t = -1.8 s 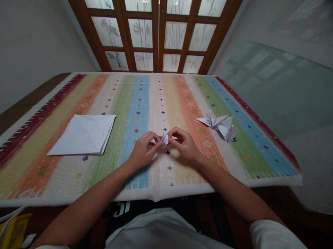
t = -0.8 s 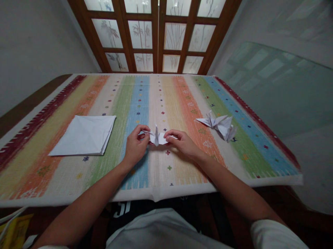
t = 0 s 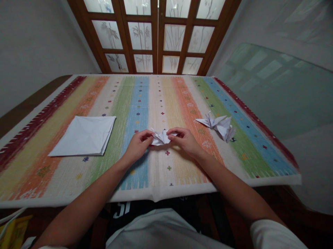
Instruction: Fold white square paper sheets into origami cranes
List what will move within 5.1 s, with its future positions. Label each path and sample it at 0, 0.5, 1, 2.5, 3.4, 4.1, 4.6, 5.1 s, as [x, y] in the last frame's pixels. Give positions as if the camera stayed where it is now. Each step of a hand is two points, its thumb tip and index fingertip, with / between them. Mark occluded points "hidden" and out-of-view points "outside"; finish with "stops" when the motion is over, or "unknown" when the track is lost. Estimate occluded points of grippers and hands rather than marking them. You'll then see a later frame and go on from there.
white origami crane: [160, 138] [162, 136] [162, 135] [212, 111] stops
creased white square paper sheet: [85, 136] [85, 136] [85, 136] [83, 136] [133, 114] [160, 132] [159, 129] [162, 132]
stack of white square paper: [85, 138] [85, 138] [85, 138] [85, 138] [85, 138] [95, 136] [88, 137] [88, 137]
left hand: [156, 139]/[156, 137] [158, 140]/[156, 134] [154, 134]/[153, 125] [125, 128]/[122, 125] [135, 129]/[142, 126] [134, 127]/[127, 124] [136, 137]/[148, 125] [146, 134]/[145, 122]
right hand: [166, 137]/[166, 135] [169, 137]/[169, 133] [174, 131]/[174, 126] [220, 110]/[222, 109] [182, 124]/[182, 116] [180, 135]/[178, 136] [179, 135]/[178, 135] [180, 130]/[182, 127]

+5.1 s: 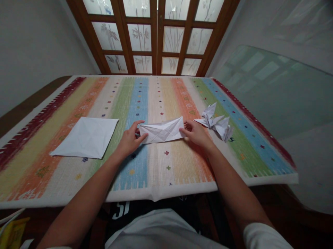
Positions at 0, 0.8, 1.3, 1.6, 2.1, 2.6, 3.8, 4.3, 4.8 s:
creased white square paper sheet: [161, 131] [158, 136] [157, 133] [156, 132] [158, 133] [160, 133] [158, 129] [162, 136] [162, 142]
left hand: [146, 134]/[144, 122] [160, 150]/[162, 142] [158, 145]/[157, 142] [155, 141]/[160, 139] [161, 148]/[160, 142] [153, 143]/[159, 138] [152, 135]/[154, 128] [156, 141]/[158, 135] [160, 144]/[160, 138]
right hand: [179, 131]/[181, 128] [178, 145]/[171, 140] [170, 134]/[168, 132] [168, 136]/[168, 135] [167, 139]/[166, 131] [175, 143]/[167, 130] [170, 136]/[169, 137] [168, 138]/[166, 130] [162, 145]/[164, 141]

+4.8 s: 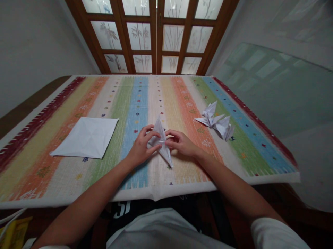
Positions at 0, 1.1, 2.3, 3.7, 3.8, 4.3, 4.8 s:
creased white square paper sheet: [162, 142] [162, 145] [167, 145] [162, 147] [162, 144] [163, 144] [164, 149]
left hand: [160, 144]/[160, 138] [161, 146]/[166, 138] [158, 151]/[164, 146] [154, 159]/[161, 154] [154, 159]/[161, 153] [154, 164]/[164, 156] [160, 175]/[168, 163]
right hand: [163, 145]/[164, 140] [163, 142]/[163, 143] [169, 137]/[168, 137] [173, 144]/[169, 147] [174, 146]/[171, 147] [172, 147]/[172, 149] [172, 148]/[172, 150]

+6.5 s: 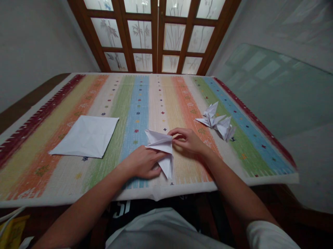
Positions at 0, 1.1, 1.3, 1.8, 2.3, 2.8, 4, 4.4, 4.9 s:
creased white square paper sheet: [163, 148] [168, 145] [169, 145] [158, 146] [160, 144] [162, 143] [164, 138] stops
left hand: [160, 168]/[164, 161] [159, 148]/[162, 149] [157, 144]/[156, 135] [148, 136]/[153, 134] [153, 140]/[158, 133] [157, 137]/[156, 134] [160, 154]/[162, 144] [161, 149]/[160, 148] [159, 144]/[163, 142]
right hand: [171, 142]/[168, 140] [173, 138]/[167, 136] [172, 137]/[170, 136] [169, 147]/[167, 147] [170, 142]/[171, 142] [168, 140]/[167, 139] [166, 154]/[166, 144] [167, 143]/[167, 145] [169, 138]/[167, 134]

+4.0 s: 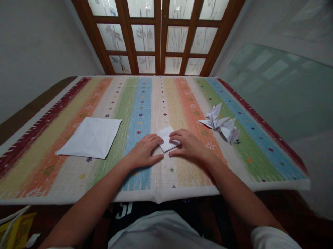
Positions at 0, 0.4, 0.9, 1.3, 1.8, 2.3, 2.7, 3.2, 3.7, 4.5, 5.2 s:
left hand: [162, 156]/[164, 146] [163, 151]/[162, 149] [162, 146]/[165, 144] [161, 148]/[161, 147] [160, 146]/[163, 136] [159, 146]/[162, 142] [160, 149]/[161, 146] [156, 145]/[159, 148] [157, 153]/[158, 152] [156, 147]/[159, 144] [156, 147]/[162, 133]
right hand: [168, 156]/[168, 146] [169, 145]/[170, 147] [171, 140]/[169, 135] [171, 140]/[167, 134] [169, 142]/[165, 144] [171, 141]/[171, 142] [170, 148]/[166, 136] [173, 141]/[172, 145] [167, 152]/[167, 151] [168, 142]/[165, 138] [169, 141]/[162, 140]

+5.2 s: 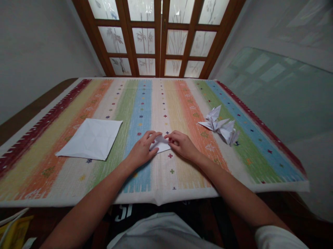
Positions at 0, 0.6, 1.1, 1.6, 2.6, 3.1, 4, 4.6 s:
left hand: [156, 148]/[162, 135] [157, 145]/[159, 145] [154, 145]/[160, 142] [159, 156]/[161, 143] [162, 154]/[160, 132] [162, 152]/[160, 134] [161, 147]/[164, 135] [160, 144]/[163, 136]
right hand: [169, 143]/[162, 142] [168, 144]/[163, 144] [169, 147]/[164, 149] [171, 144]/[167, 144] [163, 143]/[164, 142] [160, 157]/[158, 141] [164, 144]/[164, 141] [166, 142]/[166, 136]

